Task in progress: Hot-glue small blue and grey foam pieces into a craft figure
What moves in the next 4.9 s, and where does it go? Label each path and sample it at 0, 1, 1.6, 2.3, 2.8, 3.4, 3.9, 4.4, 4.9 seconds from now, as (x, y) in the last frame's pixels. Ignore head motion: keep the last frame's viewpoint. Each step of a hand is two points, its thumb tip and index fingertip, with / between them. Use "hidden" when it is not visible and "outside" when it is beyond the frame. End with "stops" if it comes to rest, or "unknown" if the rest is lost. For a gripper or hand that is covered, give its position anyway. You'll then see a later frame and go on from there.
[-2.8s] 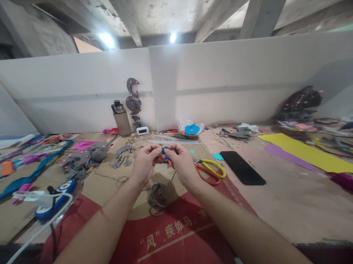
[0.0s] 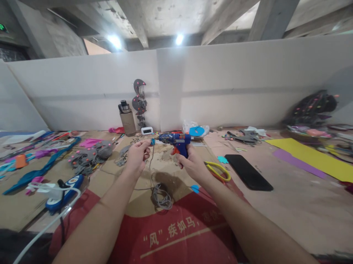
blue hot glue gun: (176, 141) (177, 142) (177, 142) (178, 142) (169, 162) (165, 162) stops
small blue foam piece: (153, 142) (154, 141) (154, 143) (151, 140) (160, 143) (163, 146) (164, 146) (170, 149) (169, 152)
left hand: (152, 141)/(150, 143) (152, 141)/(151, 142) (153, 141)/(152, 143) (150, 139)/(148, 142) (158, 142)/(157, 142) (161, 144)/(160, 145) (163, 145)/(163, 146) (170, 149)/(169, 148) (171, 151)/(171, 151)
right hand: (177, 155)/(175, 147) (175, 154)/(174, 145) (175, 153)/(174, 142) (176, 153)/(177, 144) (173, 157)/(176, 155) (167, 146)/(167, 147) (168, 145)/(169, 148) (172, 146)/(170, 148) (171, 149)/(169, 150)

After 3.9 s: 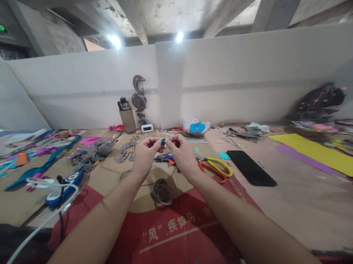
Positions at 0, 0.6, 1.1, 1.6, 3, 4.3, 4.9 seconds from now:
blue hot glue gun: (165, 157) (165, 157) (165, 157) (165, 157) (175, 146) (172, 140) (172, 140)
small blue foam piece: (163, 142) (169, 144) (168, 147) (142, 137) (146, 136) (154, 139) (152, 139)
left hand: (162, 140)/(162, 141) (169, 144)/(168, 143) (170, 146)/(170, 146) (142, 135)/(141, 135) (147, 135)/(146, 136) (153, 138)/(152, 139) (153, 138)/(152, 140)
right hand: (167, 140)/(168, 143) (171, 141)/(169, 143) (170, 144)/(168, 146) (162, 148)/(159, 153) (176, 156)/(176, 153) (171, 150)/(169, 138) (171, 150)/(169, 141)

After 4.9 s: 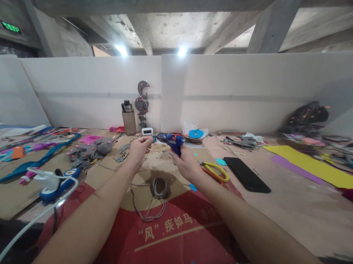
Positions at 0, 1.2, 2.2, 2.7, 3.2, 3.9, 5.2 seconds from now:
blue hot glue gun: (173, 141) hidden (171, 157) stops
small blue foam piece: (154, 139) (151, 137) (166, 145) (168, 149) (169, 151) (169, 153) (145, 135)
left hand: (155, 138)/(153, 140) (152, 137)/(150, 138) (165, 146)/(165, 146) (169, 148)/(169, 150) (168, 151)/(170, 153) (167, 153)/(168, 155) (144, 134)/(142, 134)

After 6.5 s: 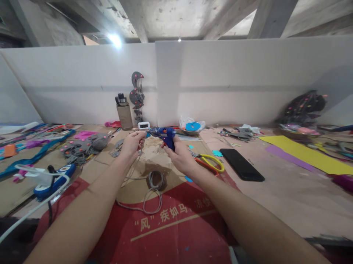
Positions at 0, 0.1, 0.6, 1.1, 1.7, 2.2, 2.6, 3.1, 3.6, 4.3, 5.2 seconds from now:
blue hot glue gun: (165, 135) (166, 135) (165, 136) (165, 136) (165, 136) (165, 136) (170, 146) (168, 148) (166, 150) stops
small blue foam piece: (148, 134) (148, 135) (148, 134) (147, 135) (148, 135) (146, 134) (150, 132) (162, 139) (163, 139) (164, 140) (167, 143)
left hand: (148, 133)/(145, 135) (148, 133)/(145, 135) (148, 134)/(144, 136) (147, 133)/(144, 135) (148, 135)/(145, 137) (146, 133)/(142, 135) (148, 132)/(149, 134) (159, 139)/(161, 139) (162, 139)/(162, 141) (163, 139)/(162, 141) (168, 143)/(169, 139)
right hand: (166, 147)/(162, 141) (166, 147)/(163, 141) (165, 147)/(162, 138) (165, 147)/(162, 138) (165, 147)/(162, 136) (165, 147)/(164, 138) (174, 153)/(176, 152) (163, 142)/(169, 137) (167, 140)/(168, 142) (166, 140)/(167, 146) (170, 140)/(169, 143)

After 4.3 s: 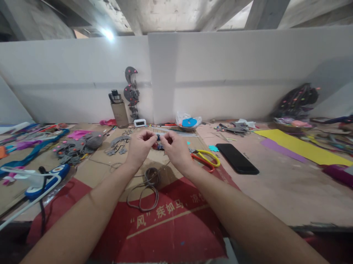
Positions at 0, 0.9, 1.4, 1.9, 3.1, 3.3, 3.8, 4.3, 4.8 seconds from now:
small blue foam piece: (158, 137) (162, 139) (157, 138) (159, 140) (158, 139) (159, 140) (162, 141) (162, 144) (158, 140)
left hand: (157, 136)/(157, 138) (163, 139)/(164, 136) (157, 136)/(157, 138) (160, 137)/(158, 139) (158, 136)/(157, 138) (160, 137)/(158, 139) (160, 137)/(162, 140) (163, 143)/(165, 143) (159, 139)/(159, 141)

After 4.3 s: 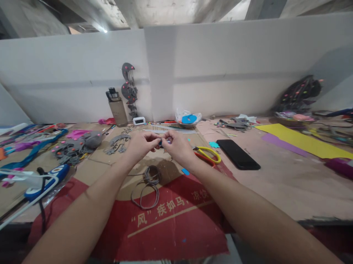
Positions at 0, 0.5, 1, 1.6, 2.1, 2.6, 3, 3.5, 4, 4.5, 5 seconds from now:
blue hot glue gun: (158, 145) (158, 145) (162, 145) (164, 145) (172, 126) (162, 127) (162, 128) (161, 128) (163, 126) (166, 139) (158, 143)
small blue foam piece: (161, 142) (157, 138) (132, 126) (139, 124) (142, 128) (141, 127) (143, 127) (142, 127) (141, 127) (149, 130) (154, 132)
left hand: (163, 140)/(164, 141) (158, 137)/(158, 139) (131, 124)/(132, 125) (137, 123)/(136, 125) (140, 126)/(140, 129) (140, 126)/(139, 129) (141, 125)/(141, 128) (141, 125)/(141, 128) (140, 125)/(140, 128) (147, 129)/(147, 130) (152, 134)/(153, 134)
right hand: (163, 140)/(163, 142) (161, 138)/(160, 136) (153, 146)/(149, 147) (168, 149)/(172, 146) (171, 137)/(170, 133) (162, 139)/(160, 133) (161, 139)/(160, 132) (161, 139)/(159, 131) (162, 138)/(161, 130) (169, 144)/(173, 142) (156, 136)/(160, 133)

